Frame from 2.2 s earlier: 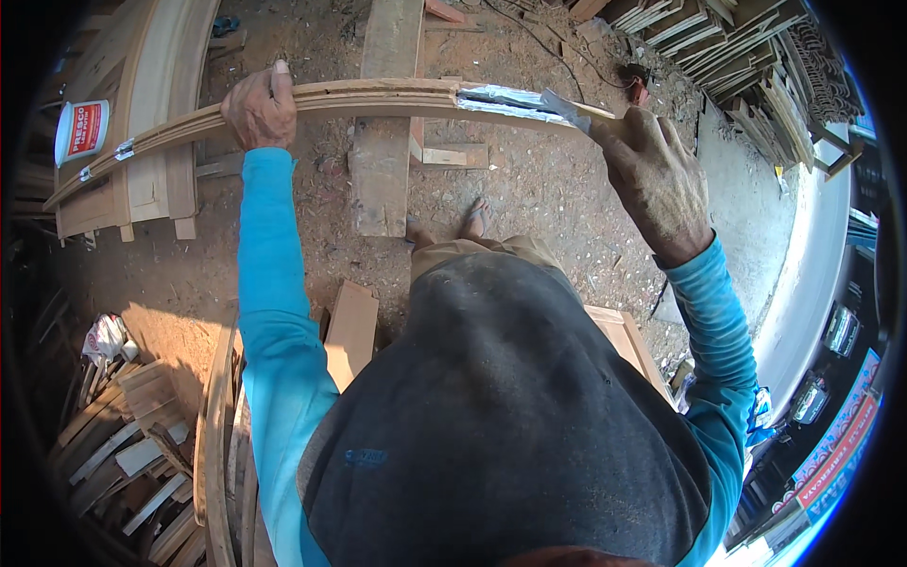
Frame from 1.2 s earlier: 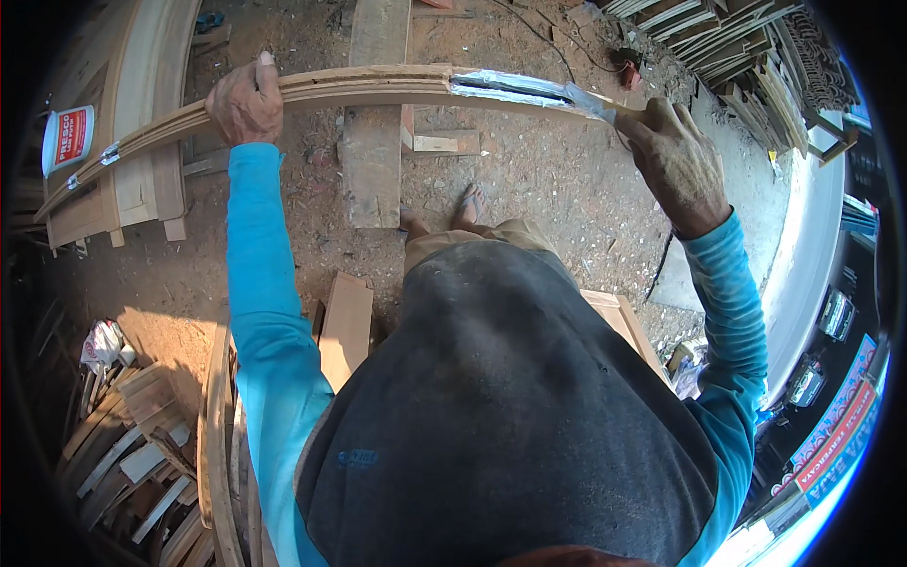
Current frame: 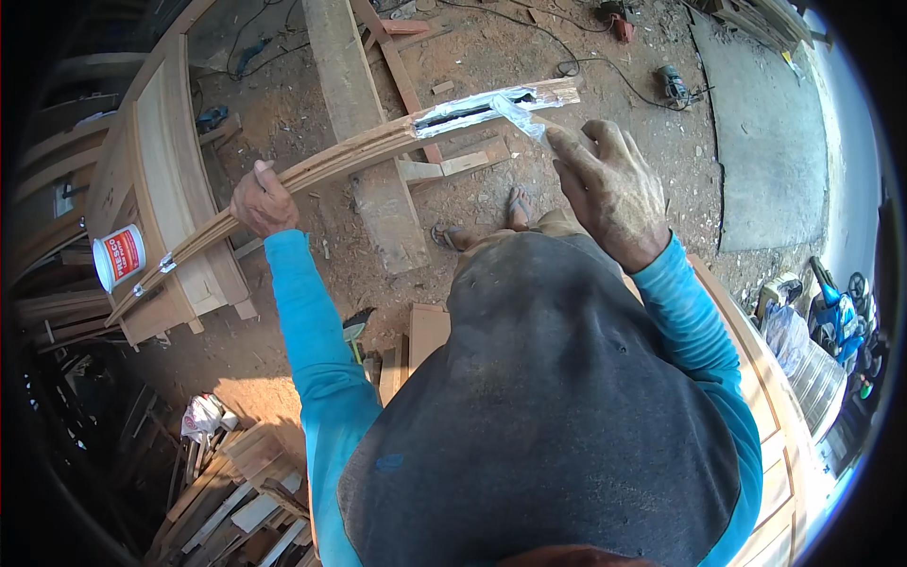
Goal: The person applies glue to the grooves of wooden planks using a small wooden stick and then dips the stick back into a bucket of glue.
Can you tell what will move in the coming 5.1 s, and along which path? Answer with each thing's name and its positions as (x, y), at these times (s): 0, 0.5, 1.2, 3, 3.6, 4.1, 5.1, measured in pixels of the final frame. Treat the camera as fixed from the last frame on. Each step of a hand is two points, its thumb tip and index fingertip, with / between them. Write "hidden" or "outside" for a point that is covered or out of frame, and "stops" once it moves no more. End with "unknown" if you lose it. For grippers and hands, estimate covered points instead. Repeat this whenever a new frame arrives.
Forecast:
flat glue spreader stick: (536, 130) (436, 149) (557, 69) (605, 85) (532, 93) (196, 59) (105, 253)
left hand: (260, 164)/(269, 164) (271, 159)/(275, 167) (276, 150)/(275, 159) (261, 160)/(265, 163) (281, 151)/(283, 159) (222, 282)/(215, 278) (215, 273)/(202, 267)
right hand: (574, 171)/(563, 135) (471, 185)/(463, 156) (592, 60)/(565, 40) (633, 93)/(599, 66) (566, 113)/(553, 66) (232, 58)/(204, 65) (100, 251)/(102, 245)

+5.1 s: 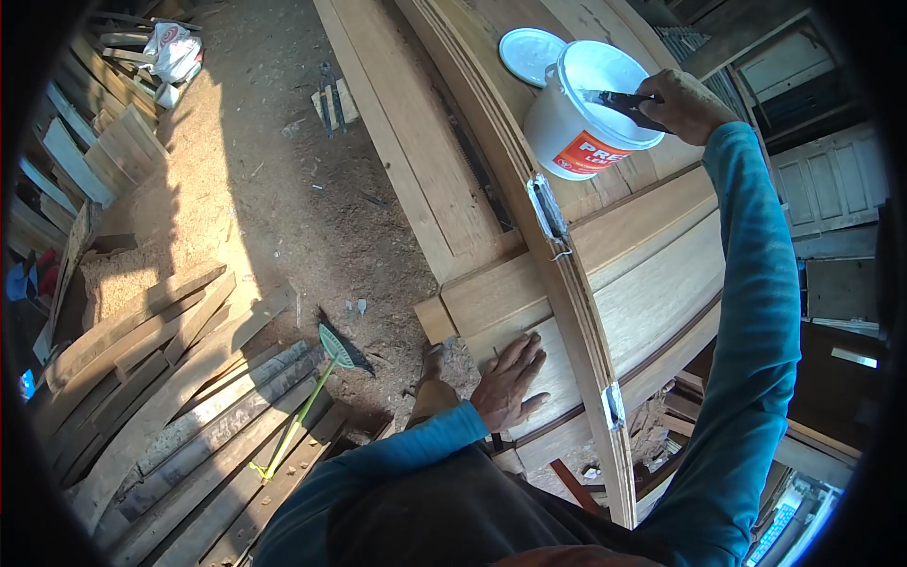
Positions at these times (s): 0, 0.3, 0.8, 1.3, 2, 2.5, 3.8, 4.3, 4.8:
flat glue spreader stick: (618, 101) (642, 100) (658, 133) (784, 455) outside stops
left hand: (543, 397)/(540, 353) (542, 398)/(541, 353) (521, 392)/(533, 350) (518, 391)/(536, 366) (616, 503)/(643, 489) (613, 499)/(637, 487) (604, 483)/(635, 469) stops
right hand: (642, 108)/(636, 103) (669, 116)/(666, 110) (649, 150)/(643, 151) (754, 485)/(762, 444) outside outside outside stops

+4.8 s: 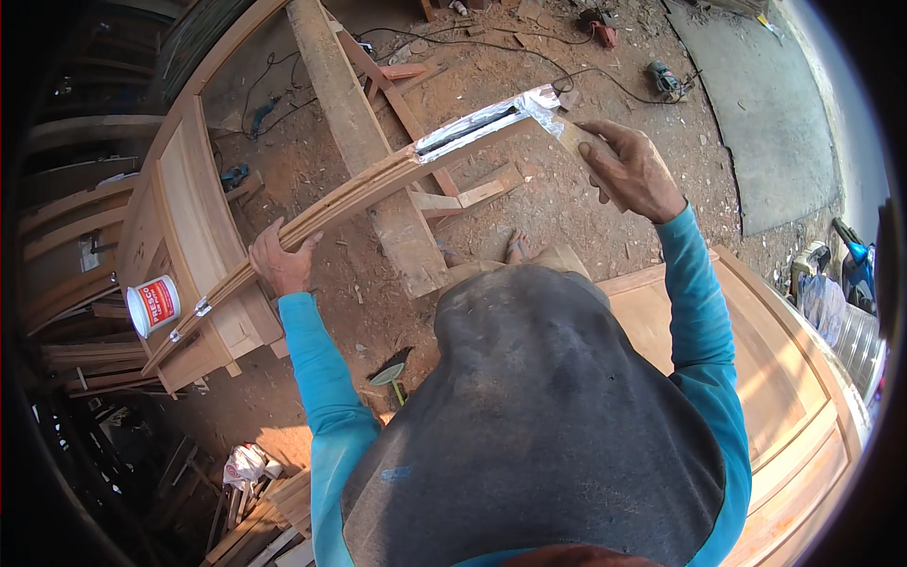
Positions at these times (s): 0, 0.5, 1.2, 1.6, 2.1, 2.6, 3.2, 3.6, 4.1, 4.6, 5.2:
flat glue spreader stick: (564, 130) (582, 117) (593, 118) (575, 109) (572, 129) (559, 119) (564, 126) (577, 116) (594, 115) (601, 118) (573, 120)
right hand: (590, 147)/(583, 131) (598, 134)/(601, 105) (607, 139)/(602, 103) (589, 138)/(584, 107) (587, 154)/(583, 118) (583, 145)/(579, 108) (587, 148)/(588, 116) (585, 141)/(589, 113) (602, 140)/(608, 112) (604, 144)/(610, 115) (578, 151)/(583, 120)

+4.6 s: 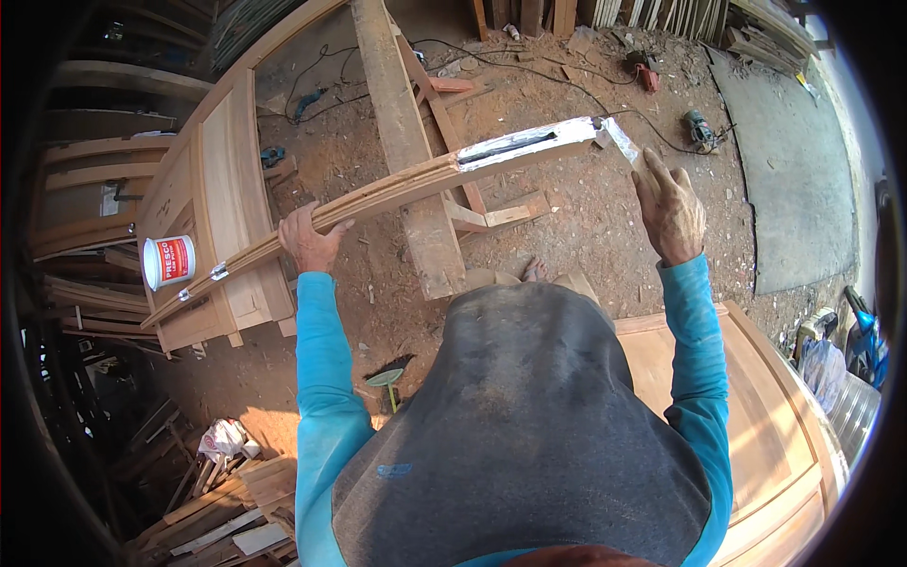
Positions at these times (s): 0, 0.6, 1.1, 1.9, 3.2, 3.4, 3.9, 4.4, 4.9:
flat glue spreader stick: (632, 153) (606, 152) (609, 162) (498, 183) (487, 184) (483, 186) (473, 186) (565, 162) (530, 171)
right hand: (631, 178)/(640, 152) (607, 181)/(615, 153) (602, 184)/(615, 163) (491, 204)/(515, 193) (480, 210)/(495, 207) (484, 211)/(494, 224) (483, 206)/(495, 221) (555, 185)/(569, 177) (549, 197)/(549, 173)

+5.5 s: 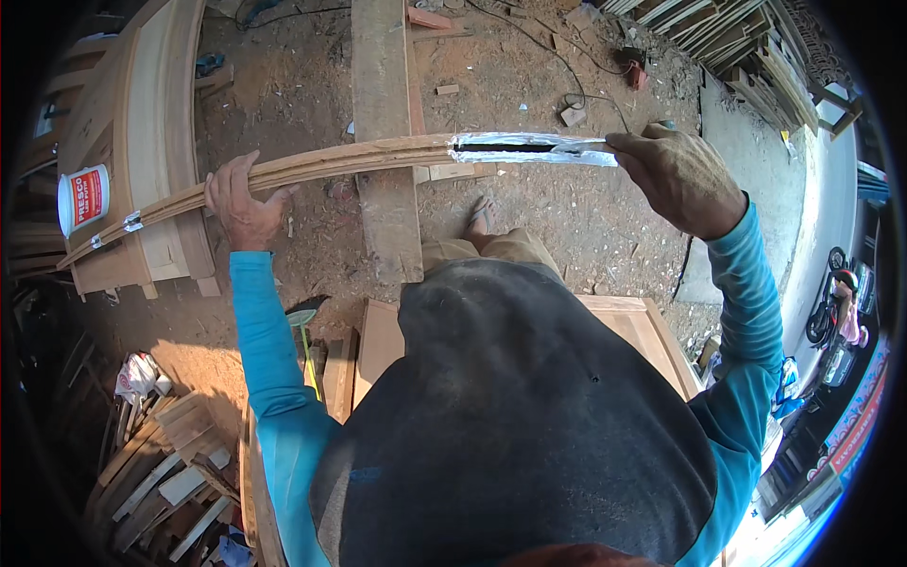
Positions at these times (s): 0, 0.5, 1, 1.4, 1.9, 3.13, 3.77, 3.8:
flat glue spreader stick: (592, 146) (628, 133) (597, 131) (605, 134) (619, 124) (235, 210) (98, 245) (94, 232)
left hand: (292, 185)/(255, 151) (285, 186)/(253, 151) (282, 185)/(251, 152) (280, 190)/(248, 156) (282, 186)/(252, 151) (240, 354)/(227, 327) (157, 366)/(161, 345) (151, 362)/(153, 341)
right hand: (630, 158)/(623, 149) (656, 146)/(653, 161) (628, 127)/(611, 119) (641, 130)/(626, 118) (647, 127)/(635, 117) (255, 294)/(270, 194) (112, 290)/(119, 256) (108, 280)/(115, 245)

